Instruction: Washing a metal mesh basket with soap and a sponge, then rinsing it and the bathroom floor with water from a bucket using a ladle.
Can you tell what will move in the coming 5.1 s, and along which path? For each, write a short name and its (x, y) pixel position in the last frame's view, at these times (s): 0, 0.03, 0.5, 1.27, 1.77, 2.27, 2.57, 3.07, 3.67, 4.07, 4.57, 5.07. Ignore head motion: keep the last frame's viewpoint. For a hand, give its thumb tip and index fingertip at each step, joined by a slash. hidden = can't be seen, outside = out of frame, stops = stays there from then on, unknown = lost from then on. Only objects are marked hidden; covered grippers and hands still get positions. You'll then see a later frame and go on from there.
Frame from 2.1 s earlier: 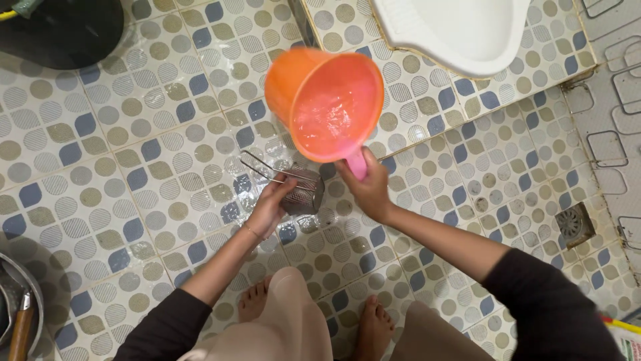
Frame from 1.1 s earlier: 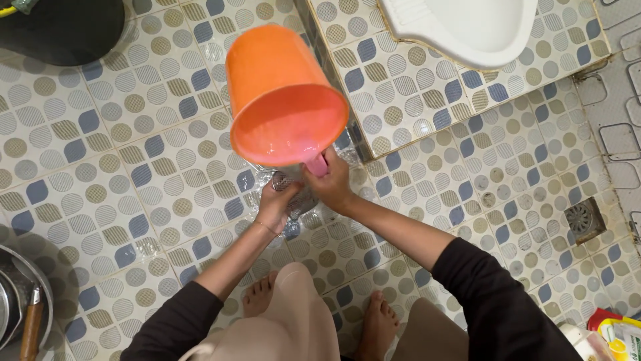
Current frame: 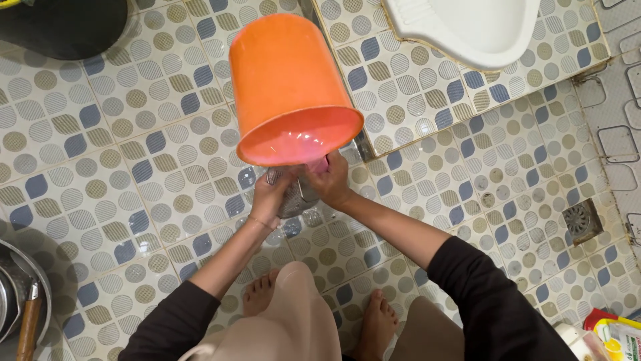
orange ladle with pink handle: (294, 95) (293, 94) (270, 109) (276, 41) outside outside outside (294, 148) (320, 203) (315, 186) (309, 185) (312, 174)
metal mesh basket with wire handle: (294, 195) (294, 194) (294, 194) (239, 168) (173, 156) (176, 158) (198, 171) (252, 183) (264, 190) (257, 188) stops
left hand: (294, 175)/(296, 170) (292, 174)/(294, 170) (294, 177)/(290, 164) (245, 170)/(241, 163) (193, 169)/(181, 159) (191, 165)/(187, 164) (208, 175)/(206, 173) (254, 205)/(244, 180) (259, 208)/(262, 188) (262, 205)/(257, 184) (260, 202)/(260, 193) (259, 208)/(261, 195)
right hand: (303, 164)/(314, 151) (302, 164)/(313, 150) (301, 164)/(303, 159) (305, 114)/(328, 103) outside unknown

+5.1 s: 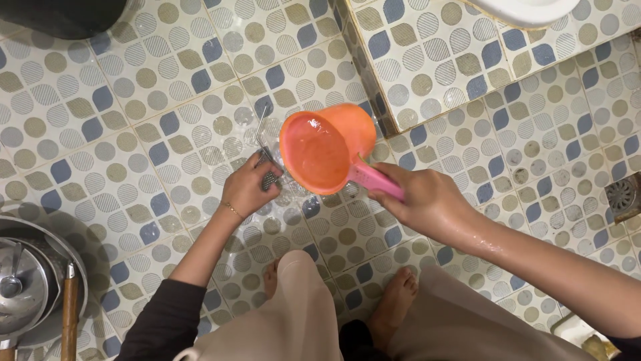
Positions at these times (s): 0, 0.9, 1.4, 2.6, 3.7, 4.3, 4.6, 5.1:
orange ladle with pink handle: (330, 151) (336, 131) (331, 136) (329, 109) (335, 107) (331, 113) (333, 109) (328, 110)
metal mesh basket with wire handle: (269, 168) (279, 178) (281, 174) (291, 170) (282, 149) (289, 162) (292, 164) (289, 174)
left hand: (276, 187)/(278, 174) (285, 176)/(282, 159) (273, 167)/(257, 141) (277, 166)/(280, 163) (269, 145)/(261, 120) (277, 153)/(275, 143) (284, 159)/(278, 141) (275, 151)/(279, 145)
right hand: (371, 197)/(374, 167) (391, 197)/(389, 159) (390, 195)/(388, 156) (399, 186)/(401, 143) (396, 180)/(398, 141) (391, 186)/(388, 150) (395, 182)/(395, 141) (396, 187)/(396, 144)

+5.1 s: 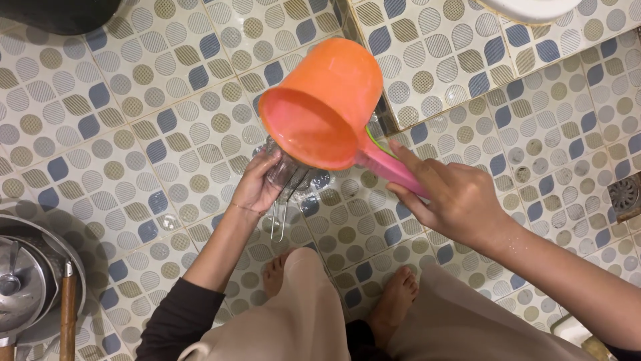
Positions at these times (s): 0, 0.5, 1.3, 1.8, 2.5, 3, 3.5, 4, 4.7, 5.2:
orange ladle with pink handle: (327, 108) (326, 102) (308, 133) (392, 32) outside outside outside (324, 201) outside outside
metal mesh basket with wire handle: (288, 172) (286, 162) (258, 167) (240, 170) (136, 195) outside (9, 282) (31, 267) stops
left hand: (274, 150)/(278, 143) (266, 148)/(273, 145) (289, 161)/(288, 146) (213, 144)/(231, 145) (92, 220)/(85, 202) outside (27, 293)/(1, 287) (272, 192)/(286, 195) (437, 282)/(434, 278) outside
right hand: (395, 187)/(396, 143) (394, 187)/(394, 153) (414, 188)/(388, 181) (419, 122)/(417, 99) outside outside outside (387, 229)/(372, 204) outside outside

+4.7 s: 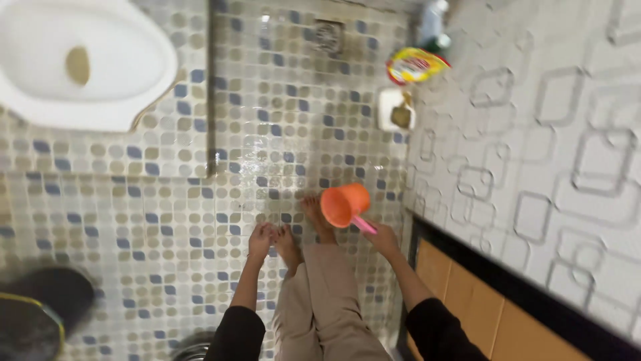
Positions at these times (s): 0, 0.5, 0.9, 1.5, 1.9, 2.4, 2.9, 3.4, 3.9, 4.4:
orange ladle with pink handle: (346, 206) (379, 268) (392, 202) (377, 268) (386, 220) (405, 236) (241, 191) (13, 307) outside outside
left hand: (270, 225)/(272, 221) (321, 221)/(323, 219) (327, 224)/(330, 224) (307, 233)/(311, 234) (306, 234)/(308, 236) (301, 245)/(305, 244) (231, 291)/(239, 283) (164, 352)/(168, 338) (134, 356)/(138, 342) (116, 347)/(122, 331)
right hand: (363, 234)/(362, 222) (384, 275)/(380, 276) (401, 203)/(400, 206) (386, 270)/(384, 268) (409, 202)/(410, 201) (372, 234)/(385, 232) (276, 217)/(280, 216) (51, 306)/(65, 307) (1, 320)/outside outside/(12, 312)

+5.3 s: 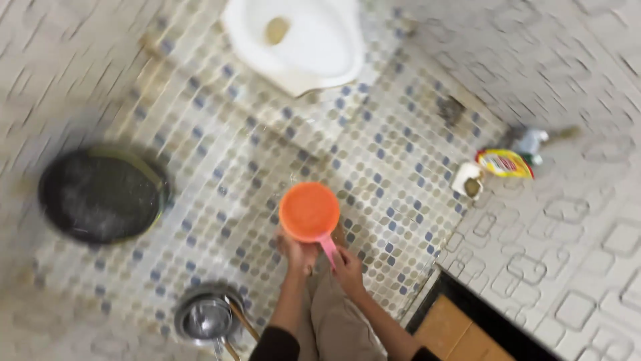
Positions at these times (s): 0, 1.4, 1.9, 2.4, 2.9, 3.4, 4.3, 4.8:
orange ladle with pink handle: (311, 215) (491, 252) (577, 188) (618, 163) (635, 167) (537, 214) (453, 215) (477, 200)
left hand: (281, 222)/(307, 212) (457, 230)/(447, 229) (434, 167)/(421, 170) (440, 164)/(429, 169) (441, 167)/(432, 171) (440, 169)/(433, 173) (437, 175)/(430, 180) (436, 174)/(430, 179)
right hand: (334, 250)/(329, 247) (492, 273)/(472, 269) (575, 210)/(568, 201) (636, 175)/(633, 171) (640, 190)/(628, 177) (539, 234)/(532, 225) (449, 221)/(444, 223) (473, 214)/(468, 215)

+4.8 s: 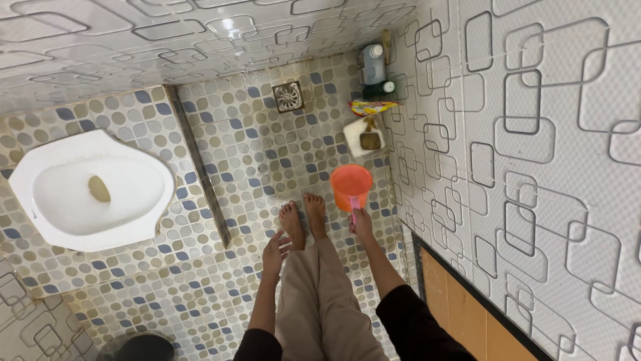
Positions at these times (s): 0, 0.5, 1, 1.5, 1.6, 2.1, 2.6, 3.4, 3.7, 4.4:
orange ladle with pink handle: (352, 189) (357, 131) (357, 120) (338, 168) (326, 172) (276, 164) (273, 215) outside outside outside
left hand: (275, 234)/(283, 229) (276, 233)/(284, 228) (274, 234)/(282, 228) (275, 234)/(286, 231) (276, 234)/(288, 232) (269, 241)/(280, 234) (271, 268)/(281, 254) outside outside outside
right hand: (354, 208)/(352, 211) (357, 138)/(354, 144) (361, 136)/(360, 140) (330, 189)/(333, 181) (316, 198)/(323, 182) (294, 211)/(290, 184) (301, 244)/(299, 233) (238, 345)/(233, 339) (192, 323)/(188, 312) (189, 344)/(189, 334)

